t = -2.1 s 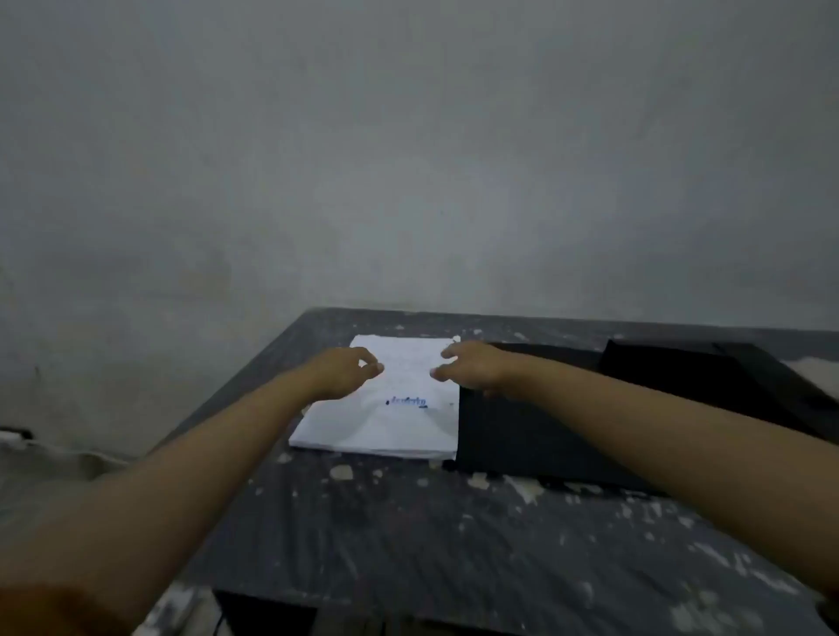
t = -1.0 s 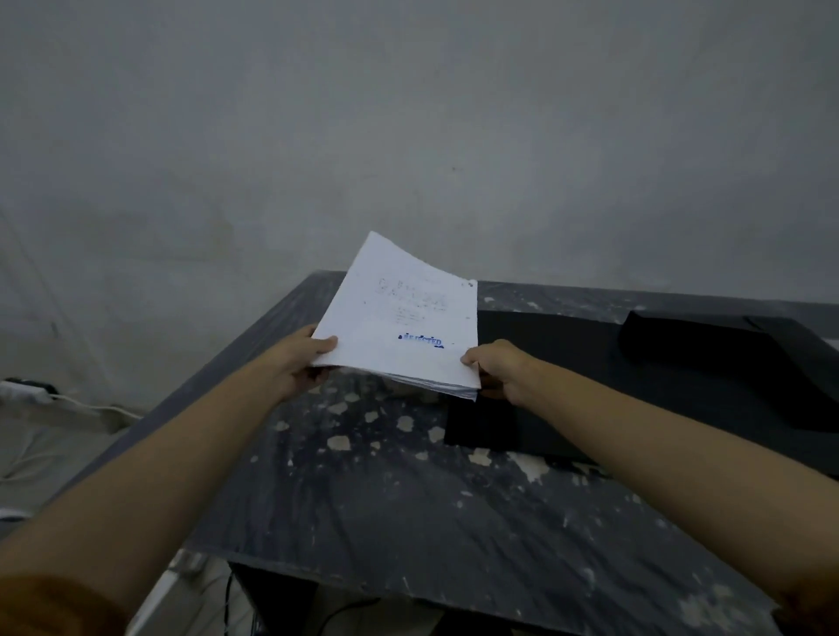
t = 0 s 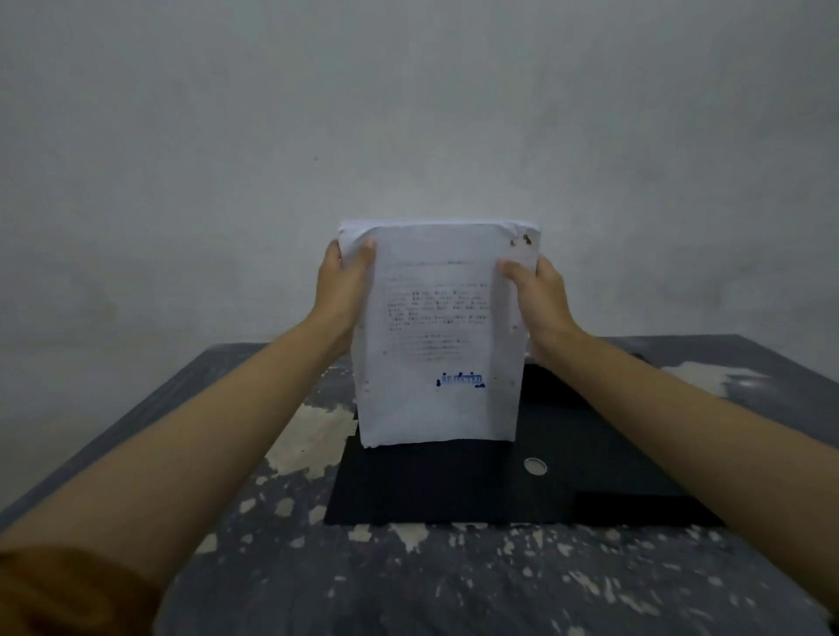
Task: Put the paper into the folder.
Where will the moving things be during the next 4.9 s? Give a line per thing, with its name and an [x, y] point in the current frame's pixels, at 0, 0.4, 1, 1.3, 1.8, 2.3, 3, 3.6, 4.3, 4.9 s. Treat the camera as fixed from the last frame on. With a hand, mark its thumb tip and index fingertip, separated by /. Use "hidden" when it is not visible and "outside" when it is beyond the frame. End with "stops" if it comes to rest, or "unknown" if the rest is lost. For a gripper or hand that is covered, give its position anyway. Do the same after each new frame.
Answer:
white paper stack with blue stamp: [439, 334] [437, 337] [441, 337] [440, 338] [440, 341] [434, 410] [463, 432] [487, 433] [515, 434] [571, 431]
black box folder: [557, 446] [557, 446] [557, 446] [557, 446] [557, 446] [557, 446] [557, 446] [557, 446] [557, 446] [605, 471]
left hand: [368, 238]/[362, 236] [355, 218]/[350, 234] [363, 220]/[363, 233] [381, 216]/[355, 234] [396, 390]/[384, 372] [389, 425]/[376, 413] [423, 442]/[415, 430] [442, 442]/[438, 424] [485, 427]/[457, 406] [521, 424]/[496, 400]
right hand: [501, 262]/[497, 254] [498, 217]/[498, 240] [506, 216]/[508, 239] [485, 222]/[496, 234] [488, 387]/[485, 366] [494, 431]/[490, 416] [511, 449]/[513, 455] [524, 451]/[535, 451] [570, 410]/[576, 390] [672, 432]/[667, 394]

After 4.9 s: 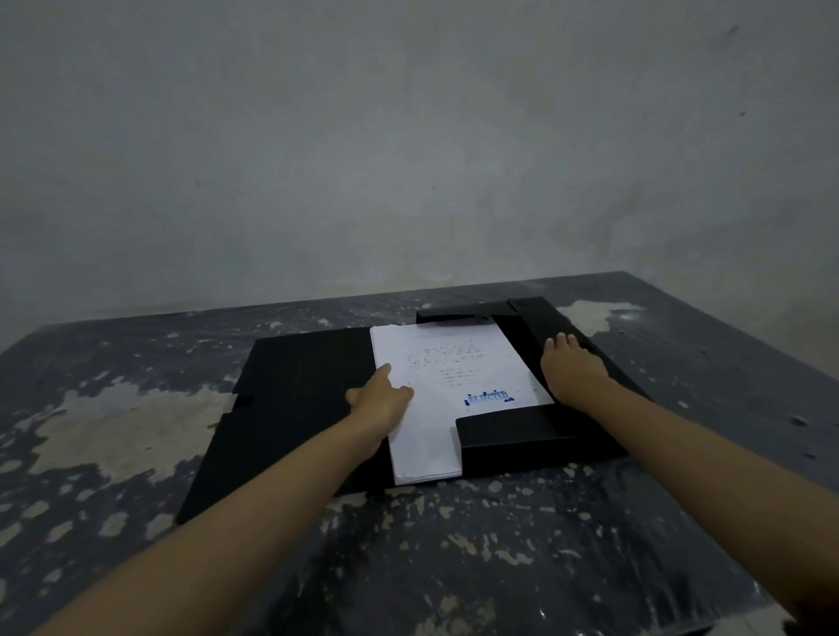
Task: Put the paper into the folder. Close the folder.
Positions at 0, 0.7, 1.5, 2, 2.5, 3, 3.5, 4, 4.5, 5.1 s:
white paper stack with blue stamp: [448, 389] [383, 398] [399, 385] [367, 422] [367, 422] [367, 422] hidden hidden hidden hidden
black box folder: [492, 422] [380, 443] [343, 413] [343, 413] [350, 399] [408, 416] [439, 368] [448, 392] [438, 391] [447, 395]
left hand: [408, 384]/[385, 360] [343, 391]/[341, 371] [342, 390]/[339, 368] [159, 484]/[118, 452] [81, 467]/[74, 441] [333, 408]/[326, 373] [355, 438]/[388, 388] [400, 468]/[417, 429] [380, 396]/[391, 385] [367, 375]/[363, 363]
right hand: [559, 372]/[555, 335] [478, 384]/[475, 351] [439, 379]/[429, 355] [240, 468]/[177, 490] [233, 459]/[213, 462] [349, 348]/[359, 365] [441, 402]/[416, 394] [474, 457]/[444, 434] [472, 389]/[471, 380] [504, 350]/[511, 362]

